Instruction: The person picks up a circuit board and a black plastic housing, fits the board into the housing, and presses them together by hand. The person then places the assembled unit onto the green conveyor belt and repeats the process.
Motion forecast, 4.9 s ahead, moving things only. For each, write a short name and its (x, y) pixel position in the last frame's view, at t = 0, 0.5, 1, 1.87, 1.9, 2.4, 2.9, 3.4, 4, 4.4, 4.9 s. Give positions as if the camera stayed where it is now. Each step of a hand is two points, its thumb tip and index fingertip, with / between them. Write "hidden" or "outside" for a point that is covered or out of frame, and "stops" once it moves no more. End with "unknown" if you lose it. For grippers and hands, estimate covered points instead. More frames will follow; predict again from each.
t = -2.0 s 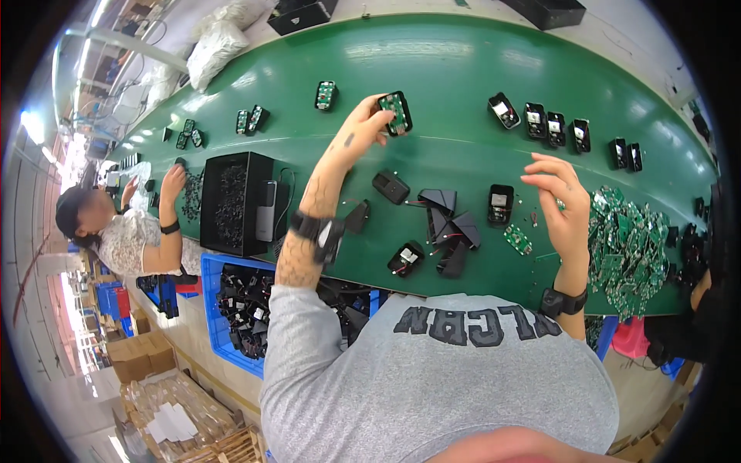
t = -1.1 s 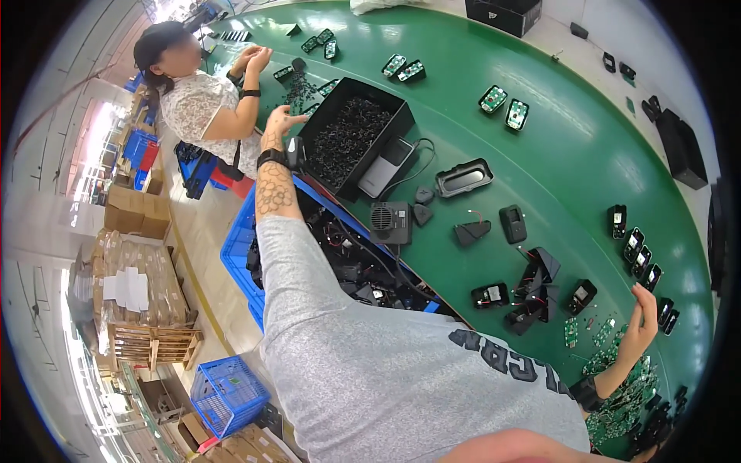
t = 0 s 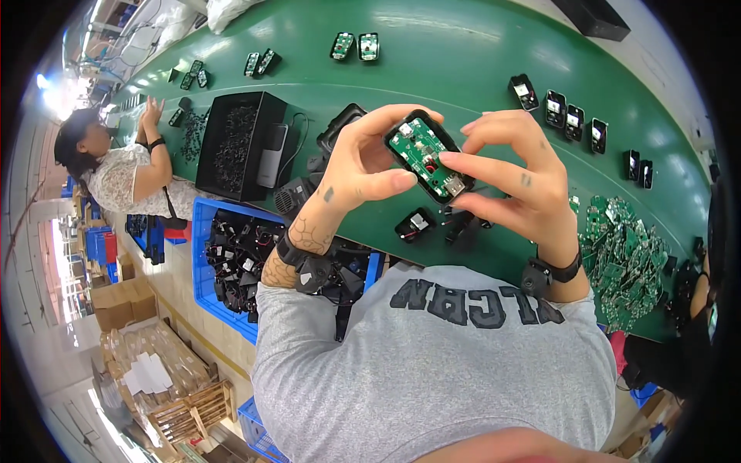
black housing with fitted circuit board: (430, 156) (448, 152) (451, 145) (431, 69) stops
black plastic housing: (523, 93) (523, 93) (523, 93) (523, 93) (523, 93) (514, 90) (542, 209) (561, 211) (563, 222) (563, 222) (571, 232)
green circuit board: hidden hidden hidden (573, 214) (573, 214) (566, 215) (586, 226) (578, 243) (570, 243) (564, 236) (578, 272)
left hand: (413, 182)/(427, 112) (435, 169)/(448, 110) (443, 163)/(453, 112) (447, 47)/(437, 36) (465, 55)/(452, 46) (518, 90)/(518, 77) (543, 199)/(551, 183) (566, 216)/(558, 178) (564, 225)/(561, 185) (567, 229)/(563, 189) (577, 234)/(569, 196)
right hand: (462, 206)/(452, 159) (475, 198)/(462, 162) (475, 193)/(467, 160) (581, 220)/(581, 211) (579, 219)/(580, 210) (568, 220)/(578, 203) (595, 230)/(594, 200) (568, 260)/(590, 235) (551, 258)/(583, 248) (545, 252)/(577, 247) (555, 291)/(592, 279)

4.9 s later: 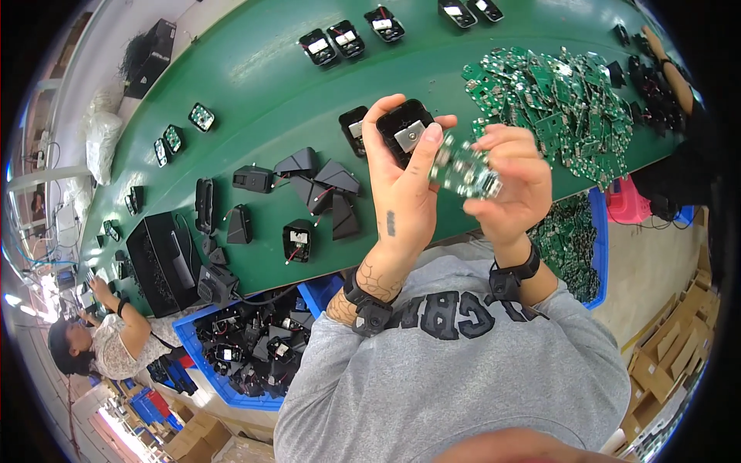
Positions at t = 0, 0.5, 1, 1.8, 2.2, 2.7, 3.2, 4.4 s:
black plastic housing: (409, 133) (436, 145) (428, 151) (431, 151) (433, 151) (437, 153) (435, 149) (452, 161)
green circuit board: (465, 169) (473, 185) (454, 185) (473, 138) (458, 137) (465, 137) (441, 141) (456, 160)
left hand: (430, 127)/(394, 97) (432, 149)/(428, 106) (424, 151)/(417, 103) (431, 150)/(405, 122) (436, 154)/(407, 123) (443, 157)/(413, 126) (437, 151)/(411, 111) (449, 167)/(443, 120)
right hand: (456, 212)/(496, 161) (508, 171)/(496, 166) (481, 141)/(471, 152) (490, 166)/(492, 148) (475, 172)/(475, 157) (477, 172)/(477, 158) (465, 177)/(460, 160) (465, 193)/(464, 140)

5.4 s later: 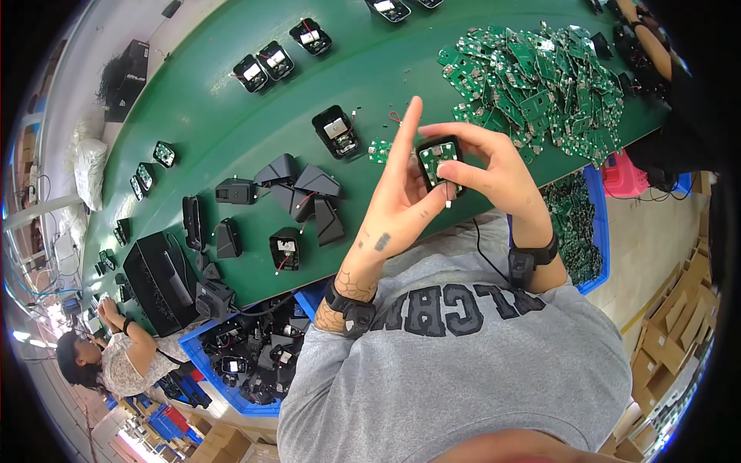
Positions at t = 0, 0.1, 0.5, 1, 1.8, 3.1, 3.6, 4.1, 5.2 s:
black plastic housing: (441, 166) (444, 165) (449, 159) (416, 143) (425, 144) (447, 153) (454, 152) (459, 153) (473, 81)
green circuit board: (441, 164) (444, 162) (448, 157) (418, 143) (425, 145) hidden hidden (459, 155) (474, 79)
left hand: (453, 187)/(411, 105) (451, 187)/(421, 107) (459, 173)/(448, 123) (435, 156)/(416, 98) (431, 152)/(412, 114) (459, 168)/(453, 115) (461, 162)/(461, 114) (445, 154)/(463, 139) (474, 81)/(467, 54)
right hand: (445, 164)/(429, 131) (446, 168)/(431, 128) (448, 159)/(436, 105) (438, 171)/(435, 154) (462, 154)/(460, 152) (472, 167)/(474, 155) (480, 165)/(480, 155) (491, 159)/(487, 146) (511, 119)/(501, 94)

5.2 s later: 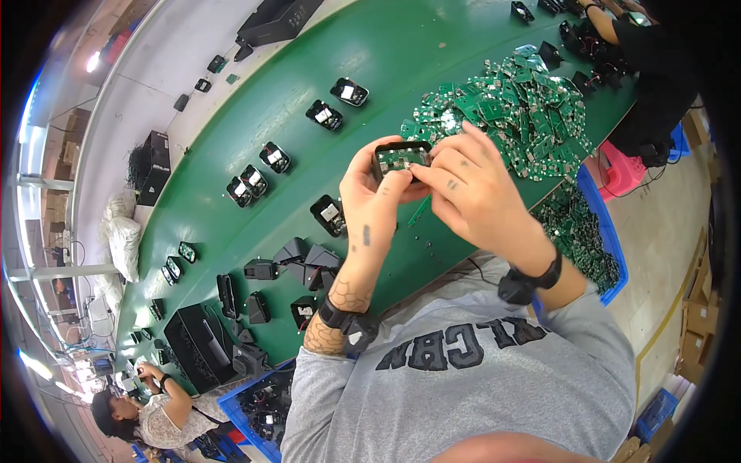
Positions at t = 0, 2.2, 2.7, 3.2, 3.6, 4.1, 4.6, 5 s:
black plastic housing: (403, 163) (369, 65) stops
green circuit board: (403, 161) (369, 64) stops
black plastic housing: (240, 191) (240, 191) (240, 191) (240, 191) (240, 191) (212, 198) (362, 232) (370, 231)
green circuit board: hidden hidden hidden hidden hidden (420, 154) (387, 166) (403, 177)

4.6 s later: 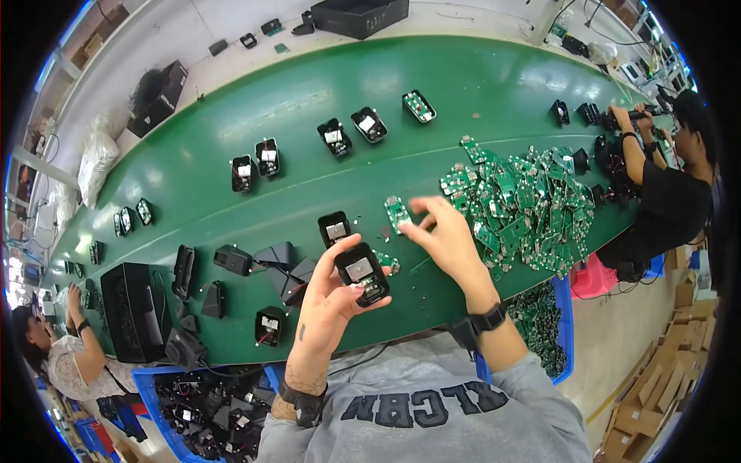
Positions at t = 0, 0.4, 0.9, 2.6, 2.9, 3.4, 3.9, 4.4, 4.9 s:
black plastic housing: (361, 274) (366, 276) (380, 269) (407, 281) stops
green circuit board: (398, 214) (417, 232) (433, 249) (410, 281) (415, 286) (407, 283) (406, 283) (404, 277) (407, 277)
left hand: (358, 289)/(352, 234) (368, 289)/(355, 238) (388, 278)/(377, 232) (412, 305)/(403, 238) (419, 311)/(401, 235) (419, 307)/(401, 240) (414, 303)/(409, 249) (417, 299)/(397, 252) (401, 289)/(397, 254)
right hand: (411, 227)/(413, 214) (424, 227)/(420, 210) (440, 263)/(430, 238) (418, 270)/(417, 257) (421, 272)/(419, 258) (415, 268)/(422, 238) (420, 291)/(422, 248) (423, 276)/(420, 271) (426, 295)/(429, 290)

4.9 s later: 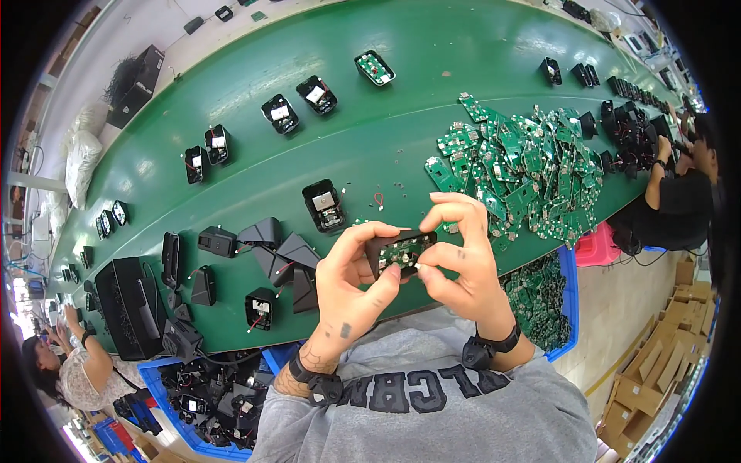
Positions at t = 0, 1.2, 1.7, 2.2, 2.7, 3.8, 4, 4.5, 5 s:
black plastic housing: (402, 255) (407, 256) (410, 270) (400, 245) (393, 224) (418, 237) (415, 239) (415, 246) (411, 250)
green circuit board: (403, 253) (406, 255) (410, 269) (402, 248) (393, 226) (415, 239) (415, 243) (420, 245) (428, 249)
left hand: (397, 268)/(390, 227) (397, 262)/(403, 231) (391, 268)/(414, 243) (402, 260)/(399, 213) (390, 242)/(376, 195) (418, 257)/(405, 201) (415, 266)/(401, 206) (413, 272)/(403, 210) (412, 280)/(409, 221)
right hand: (425, 273)/(429, 268) (421, 264)/(425, 244) (448, 284)/(432, 274) (420, 249)/(425, 242) (444, 264)/(412, 240) (434, 269)/(438, 249) (433, 258)/(436, 242) (444, 258)/(450, 249) (448, 259)/(449, 251)

